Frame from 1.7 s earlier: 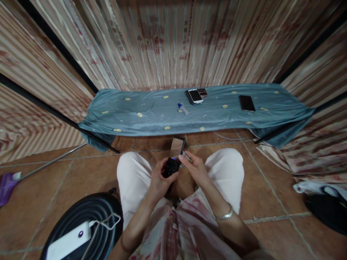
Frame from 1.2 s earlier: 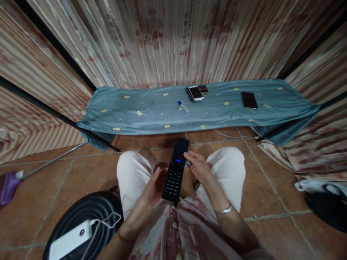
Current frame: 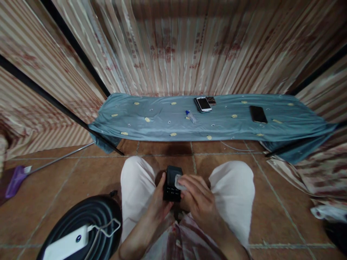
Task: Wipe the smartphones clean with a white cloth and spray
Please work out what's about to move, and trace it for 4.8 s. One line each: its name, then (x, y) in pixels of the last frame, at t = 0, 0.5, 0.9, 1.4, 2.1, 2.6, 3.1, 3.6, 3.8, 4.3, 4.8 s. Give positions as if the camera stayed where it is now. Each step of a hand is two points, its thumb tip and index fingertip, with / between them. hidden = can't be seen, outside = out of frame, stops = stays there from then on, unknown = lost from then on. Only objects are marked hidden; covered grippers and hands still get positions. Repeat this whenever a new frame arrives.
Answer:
black flip phone: (172, 183) (172, 182) (172, 181) (167, 174) (175, 181) (168, 173) (171, 170) (178, 173) (169, 165) (175, 167) (167, 167)
white cleaning cloth: (179, 181) (169, 194) (181, 166) (165, 183) (182, 173) (168, 186) (171, 182) (183, 163) (179, 169) (181, 165) (180, 175)
right hand: (186, 190)/(178, 179) (178, 201)/(169, 190) (186, 178)/(180, 162) (172, 199)/(163, 181) (185, 171)/(175, 166) (170, 202)/(169, 179) (176, 194)/(171, 175) (185, 166)/(182, 157) (182, 175)/(178, 161) (185, 171)/(183, 154) (179, 180)/(176, 166)

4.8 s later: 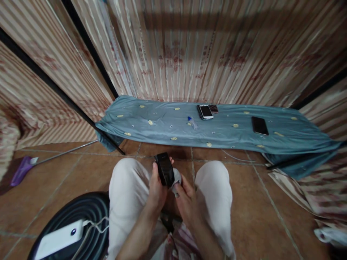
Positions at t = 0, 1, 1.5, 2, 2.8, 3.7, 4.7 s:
black flip phone: (165, 170) (166, 178) (170, 176) (167, 175) (169, 176) (165, 175) (167, 178)
white cleaning cloth: (176, 179) (184, 178) (192, 183) (184, 191) (182, 190) (179, 190) (176, 184)
left hand: (157, 161)/(168, 159) (169, 183)/(158, 169) (167, 177)/(160, 168) (169, 176)/(159, 166) (174, 183)/(165, 166) (168, 182)/(160, 166) (171, 185)/(163, 168)
right hand: (175, 183)/(173, 170) (181, 182)/(177, 172) (187, 182)/(186, 176) (188, 193)/(180, 182) (187, 190)/(177, 184) (184, 193)/(174, 187) (180, 185)/(170, 181)

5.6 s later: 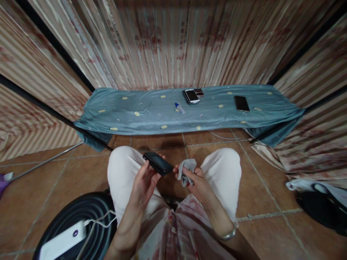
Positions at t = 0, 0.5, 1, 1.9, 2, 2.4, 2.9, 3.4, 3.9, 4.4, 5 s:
black flip phone: (158, 163) (158, 167) (164, 173) (168, 173) (166, 175) (170, 176) (164, 167) (162, 167) stops
white cleaning cloth: (187, 172) (180, 174) (181, 169) (178, 170) (176, 175) (185, 163) (184, 169) (180, 175) (182, 173) (179, 173) (182, 171)
left hand: (150, 159)/(158, 156) (149, 162)/(159, 153) (155, 163)/(166, 159) (172, 174)/(171, 164) (172, 174)/(170, 164) (161, 165)/(161, 155) (154, 160)/(162, 160) (152, 160)/(158, 160) (152, 159)/(158, 160) (154, 158)/(160, 160) (153, 159)/(156, 161)
right hand: (182, 167)/(177, 168) (174, 173)/(172, 173) (175, 170)/(174, 168) (181, 172)/(170, 162) (179, 177)/(167, 165) (185, 163)/(179, 160) (186, 171)/(180, 162) (185, 175)/(175, 165) (183, 171)/(177, 166) (178, 171)/(175, 165) (181, 168)/(176, 165)

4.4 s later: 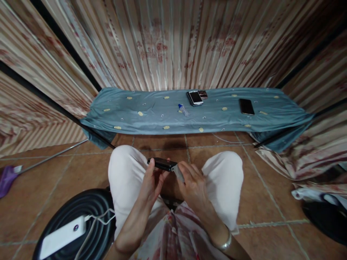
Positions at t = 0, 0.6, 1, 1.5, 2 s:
white cleaning cloth: (179, 173) (181, 172) (174, 171) stops
left hand: (154, 157)/(160, 160) (154, 159)/(156, 161) (151, 159)/(154, 162) stops

